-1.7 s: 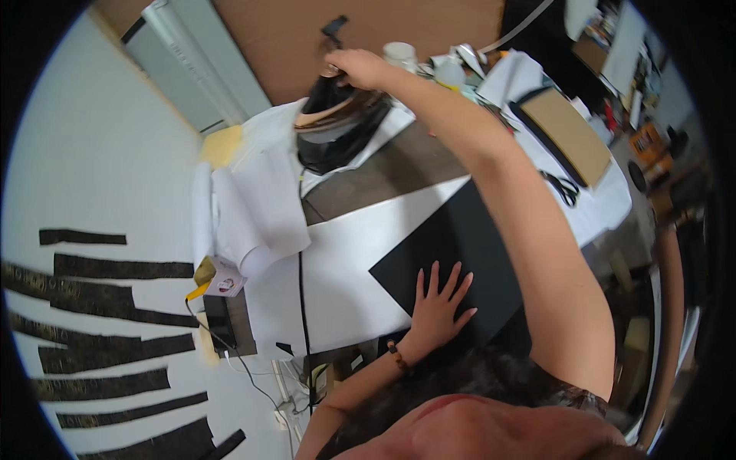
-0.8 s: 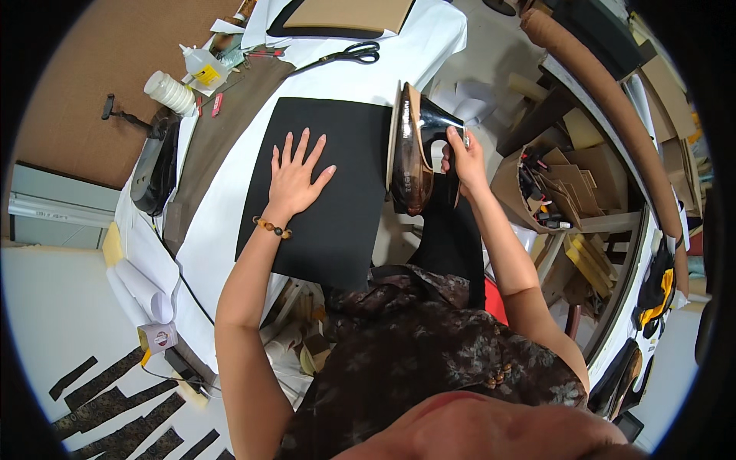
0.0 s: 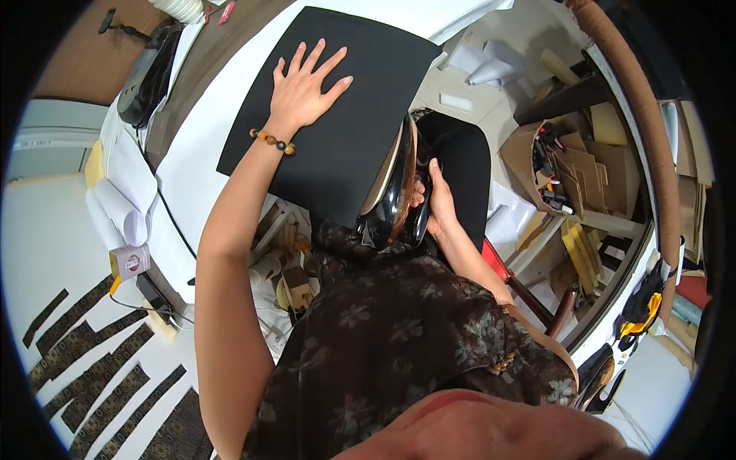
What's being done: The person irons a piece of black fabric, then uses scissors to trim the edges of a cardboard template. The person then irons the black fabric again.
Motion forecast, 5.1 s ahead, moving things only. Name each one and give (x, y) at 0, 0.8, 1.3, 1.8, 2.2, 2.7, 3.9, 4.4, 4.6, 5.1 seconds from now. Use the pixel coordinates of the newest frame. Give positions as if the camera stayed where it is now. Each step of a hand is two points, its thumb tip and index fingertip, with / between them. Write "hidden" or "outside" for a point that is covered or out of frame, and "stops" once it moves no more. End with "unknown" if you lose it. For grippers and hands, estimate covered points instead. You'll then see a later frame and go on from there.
black and copper cordless iron: (397, 184) (520, 118) (465, 41) (362, 12) (345, 8) (328, 31) (290, 89) (291, 130) (286, 142) (320, 19)
cardboard panel covered with black fabric: (328, 115) (258, 43) (268, 111) (284, 113) (285, 116) (289, 118) (251, 100) stops
left hand: (347, 81)/(343, 50) (128, 58)/(138, 23) (249, 37)/(255, 33) (294, 55)/(283, 35) (296, 53)/(285, 34) (268, 54)/(251, 40) (264, 141)/(253, 117) (267, 135)/(260, 111) (258, 137)/(260, 110) (258, 139)/(259, 114)
right hand: (434, 160)/(416, 168) (569, 142)/(554, 142) (491, 22)/(499, 32) outside outside (288, 16)/outside (312, 105)/(297, 81) (299, 149)/(288, 122) (292, 165)/(287, 135) (304, 20)/outside

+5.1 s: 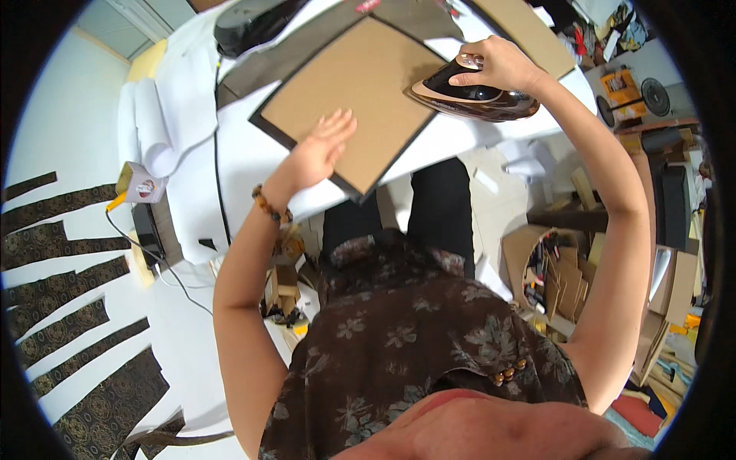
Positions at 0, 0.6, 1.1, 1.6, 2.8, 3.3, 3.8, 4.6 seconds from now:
black and copper cordless iron: (474, 95) outside outside stops
cardboard panel covered with black fabric: (354, 103) (353, 107) (352, 115) (363, 16) (442, 80) (440, 83) (439, 84) (430, 76)
large black scissors: (499, 62) (499, 62) (499, 62) (490, 60) (571, 163) (579, 156) (582, 158) (573, 177)
left hand: (343, 148)/(356, 126) (383, 185)/(398, 145) (351, 197)/(367, 162) (227, 8)/outside (477, 66)/(448, 50) (478, 67)/(447, 53) (482, 71)/(448, 54) (474, 71)/(434, 54)
right hand: (453, 80)/(467, 62) outside outside (512, 86)/(508, 67) (615, 209)/(587, 187) (617, 205)/(591, 177) (620, 209)/(597, 184) (615, 225)/(592, 203)

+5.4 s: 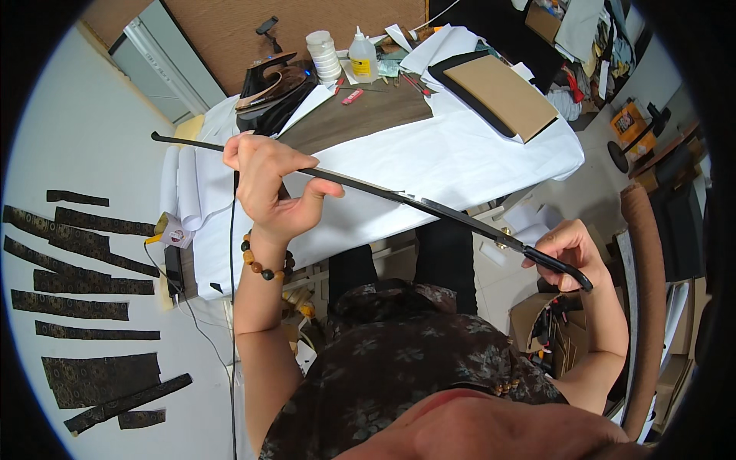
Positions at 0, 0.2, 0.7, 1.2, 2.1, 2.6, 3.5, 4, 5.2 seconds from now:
cardboard panel covered with black fabric: (301, 169) (300, 169) (297, 167) (304, 158) (301, 228) (299, 220) (261, 166) (267, 164) (256, 160)
large black scissors: (506, 240) (506, 240) (501, 237) (512, 86) (398, 140) (412, 149) (479, 237) (467, 230) (467, 239)
left hand: (354, 184)/(309, 165) (354, 184)/(310, 165) (350, 182)/(309, 164) (381, 131)/(353, 112) (370, 188)/(386, 149) (141, 261)/(193, 248) (209, 75)/(212, 110) (220, 78)/(223, 115) (209, 98)/(217, 132)
right hand: (562, 289)/(530, 260) (561, 291)/(530, 259) (556, 289)/(531, 260) (498, 167)/(500, 144) (404, 208)/(405, 185) (419, 206)/(415, 192) (529, 282)/(493, 267) (520, 280)/(487, 260) (520, 286)/(492, 269)

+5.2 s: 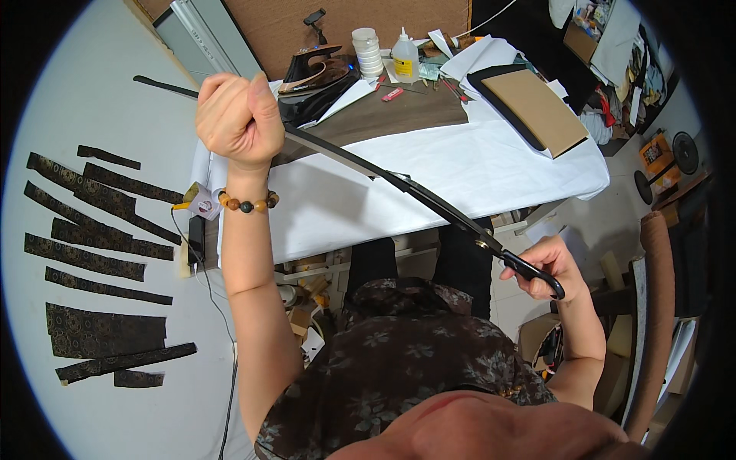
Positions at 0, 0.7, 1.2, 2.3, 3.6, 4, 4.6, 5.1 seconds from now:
cardboard panel covered with black fabric: (297, 136) (291, 150) (291, 152) (274, 150) (279, 136) (289, 141) (286, 136) (279, 134)
large black scissors: (486, 240) (494, 230) (499, 225) (525, 196) (531, 152) (477, 220) (470, 221) (472, 225)
left hand: (261, 72)/(263, 105) (300, 35)/(276, 74) (301, 38)/(273, 77) (341, 58)/(306, 92) (246, 53)/(244, 96) (275, 87)/(269, 111) (289, 98)/(277, 123) (285, 105)/(272, 134)
right hand: (532, 292)/(507, 274) (539, 287)/(511, 260) (538, 284)/(512, 255) (540, 253)/(530, 227) (524, 205)/(526, 186) (513, 276)/(492, 253) (506, 277)/(486, 253) (508, 282)/(490, 259)

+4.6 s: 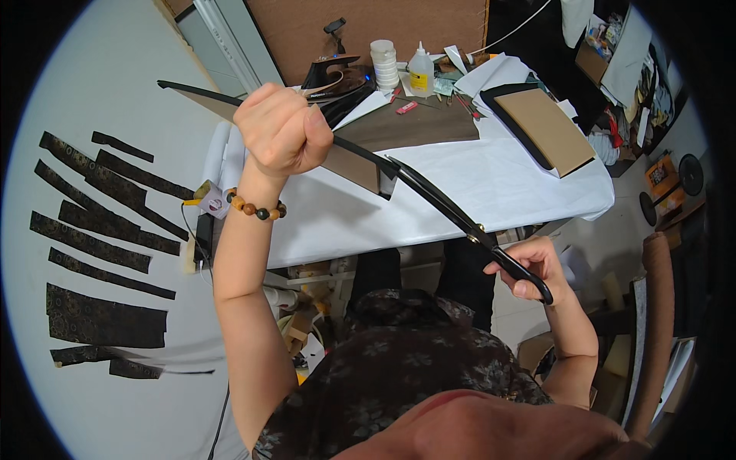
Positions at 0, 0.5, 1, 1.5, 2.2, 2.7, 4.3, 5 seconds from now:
cardboard panel covered with black fabric: (308, 140) (302, 138) (309, 144) (331, 160) (300, 159) (302, 153) (299, 153) (304, 175)
large black scissors: (478, 235) (480, 239) (532, 147) (393, 99) (504, 240) (478, 252) (485, 255) (497, 240)
left hand: (314, 104)/(301, 128) (311, 110)/(295, 138) (342, 113)/(323, 135) (389, 138)/(369, 157) (307, 137)/(301, 157) (319, 128)/(309, 153) (321, 125)/(309, 145) (354, 105)/(323, 134)
right hand: (510, 291)/(492, 267) (512, 295)/(495, 272) (523, 234)/(524, 222) (410, 206)/(418, 171) (526, 301)/(501, 266) (520, 308)/(492, 286) (528, 308)/(497, 289) (529, 301)/(506, 269)

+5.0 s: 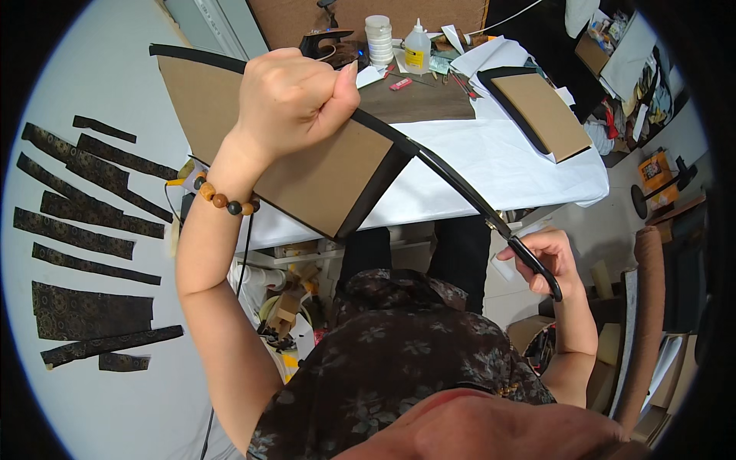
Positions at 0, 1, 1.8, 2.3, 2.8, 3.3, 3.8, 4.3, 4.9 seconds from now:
cardboard panel covered with black fabric: (293, 147) (305, 133) (428, 91) (430, 143) (362, 149) (368, 152) (374, 154) (358, 140) (370, 128)
large black scissors: (497, 223) (516, 167) (588, 51) outside (433, 148) stops
left hand: (352, 72)/(316, 103) (281, 9)/(270, 46) (253, 119)/(286, 118) outside/(370, 38) (278, 32)/(311, 70) (303, 39)/(332, 85) (322, 50)/(335, 92) (324, 56)/(326, 96) (353, 73)/(348, 96)
right hand: (530, 289)/(506, 253) (506, 230)/(499, 198) (500, 52)/(512, 41) (408, 22)/(437, 21) (454, 177)/(458, 167) (392, 127)/(394, 114) (384, 135)/(394, 124) (428, 154)/(439, 102) (424, 160)/(434, 128)

